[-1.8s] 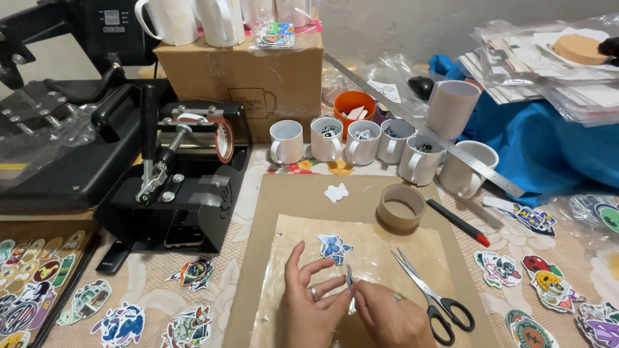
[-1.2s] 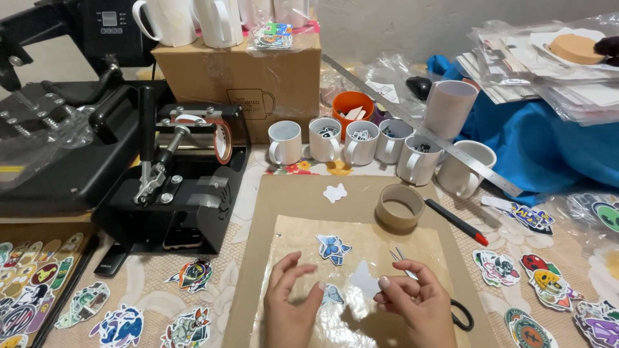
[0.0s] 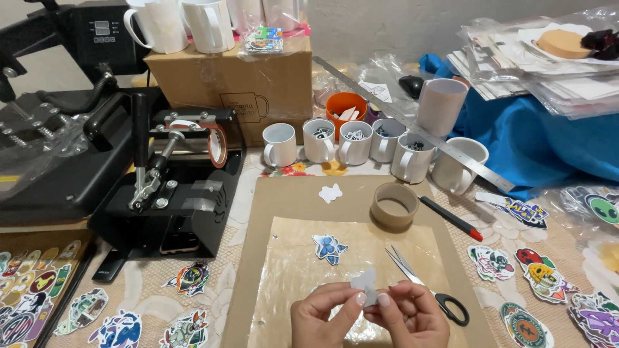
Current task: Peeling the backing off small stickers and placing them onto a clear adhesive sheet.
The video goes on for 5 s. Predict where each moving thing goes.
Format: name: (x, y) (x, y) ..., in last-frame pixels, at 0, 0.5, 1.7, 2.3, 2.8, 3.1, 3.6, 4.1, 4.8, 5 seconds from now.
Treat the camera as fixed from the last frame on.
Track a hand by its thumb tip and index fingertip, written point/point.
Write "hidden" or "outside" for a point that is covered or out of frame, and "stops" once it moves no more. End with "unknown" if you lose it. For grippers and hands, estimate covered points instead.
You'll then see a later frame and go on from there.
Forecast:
small butterfly sticker with white back: (365, 286) (365, 286) (365, 285) (365, 283) (367, 287) (366, 288) (363, 293) (354, 292) (332, 193) (336, 196)
left hand: (362, 299)/(365, 292) (363, 298)/(363, 293) (367, 307)/(367, 304) (364, 300)/(366, 294) (364, 300)/(367, 299) (365, 306)/(323, 255) (369, 304)/(349, 262) (364, 301)/(358, 283) (319, 194)/(315, 194) (344, 196)/(345, 188)
right hand: (382, 298)/(390, 292) (374, 299)/(389, 292) (381, 298)/(389, 290) (371, 300)/(387, 294) (370, 305)/(395, 301) (373, 305)/(396, 303) (371, 309)/(389, 307) (366, 305)/(381, 299) (417, 300)/(422, 283) (413, 297)/(423, 273)

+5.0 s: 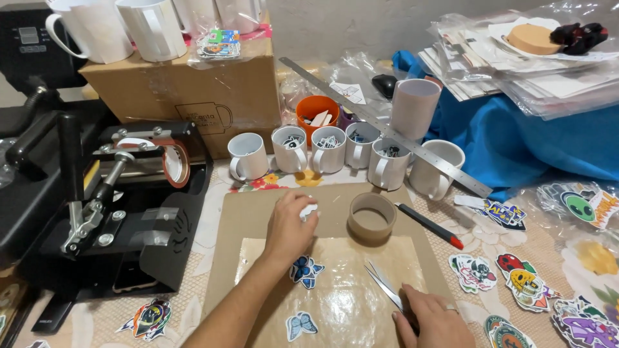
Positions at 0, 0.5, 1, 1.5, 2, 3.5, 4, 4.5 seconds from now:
black-handled scissors: (401, 305) (387, 323) (388, 332) (398, 297) (402, 297) (409, 333) stops
left hand: (316, 211)/(317, 202) (351, 318)/(358, 281) (353, 329)/(350, 307) (173, 303)/(169, 295) (134, 242)/(141, 247) (268, 336)/outside (275, 334)/outside outside/(242, 323)
right hand: (395, 313)/(404, 285) (390, 333)/(389, 311) (403, 341)/(395, 321) (399, 313)/(400, 287) (402, 308)/(403, 288) unknown

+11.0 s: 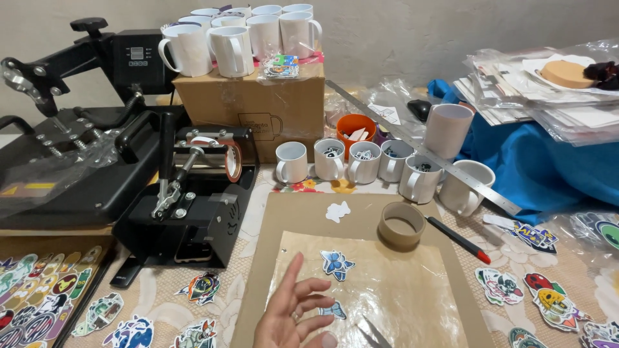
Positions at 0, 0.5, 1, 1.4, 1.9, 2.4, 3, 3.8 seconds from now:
black-handled scissors: hidden hidden (417, 326) (424, 313) stops
light blue butterfly sticker with white back: (333, 310) (333, 310) (333, 310) (323, 310) (318, 309) (328, 314) (337, 318) (341, 319)
left hand: (333, 330)/(300, 257) (343, 320)/(325, 260) (323, 323)/(302, 265) (310, 339)/(287, 279) (298, 338)/(276, 284) (316, 315)/(280, 263) (340, 333)/(302, 270) (337, 326)/(291, 258)

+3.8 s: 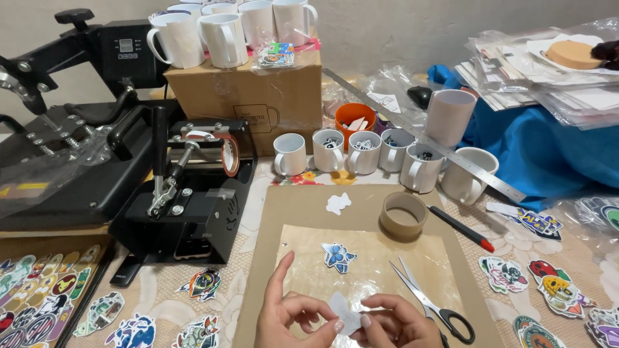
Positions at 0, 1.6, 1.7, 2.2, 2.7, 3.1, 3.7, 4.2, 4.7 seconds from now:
black-handled scissors: (429, 304) (429, 304) (429, 304) (429, 304) (429, 304) (419, 296) (430, 302) (455, 294) (470, 295)
light blue butterfly sticker with white back: (345, 315) (344, 315) (343, 315) (362, 316) (364, 313) (369, 325) stops
left hand: (341, 320)/(292, 252) (352, 343)/(325, 295) (353, 344)/(320, 288) (316, 249)/(300, 217) (334, 209)/(341, 188) (342, 296)/(349, 289) (366, 326)/(373, 320) (379, 346)/(386, 327) (363, 324)/(350, 301)
right hand: (362, 318)/(360, 307) (356, 328)/(360, 298) (355, 331)/(359, 300) (374, 324)/(380, 303) (365, 328)/(368, 310) (406, 307)/(415, 294) (433, 328)/(435, 295) (405, 337)/(434, 337) (402, 331)/(431, 333)

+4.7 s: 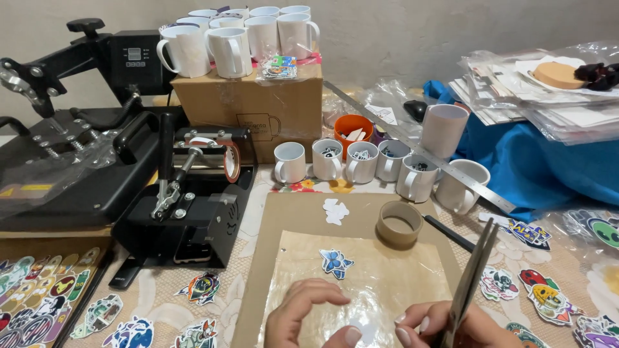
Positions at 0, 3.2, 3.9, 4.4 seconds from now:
black-handled scissors: (461, 300) (411, 324) (420, 301) (420, 301)
left hand: (360, 325)/(348, 303) (356, 305)/(325, 239) (355, 330)/(327, 291) (353, 343)/(334, 288)
right hand: (397, 336)/(424, 337) (402, 347)/(410, 310) (365, 334)/(362, 338) (361, 330)/(366, 343)

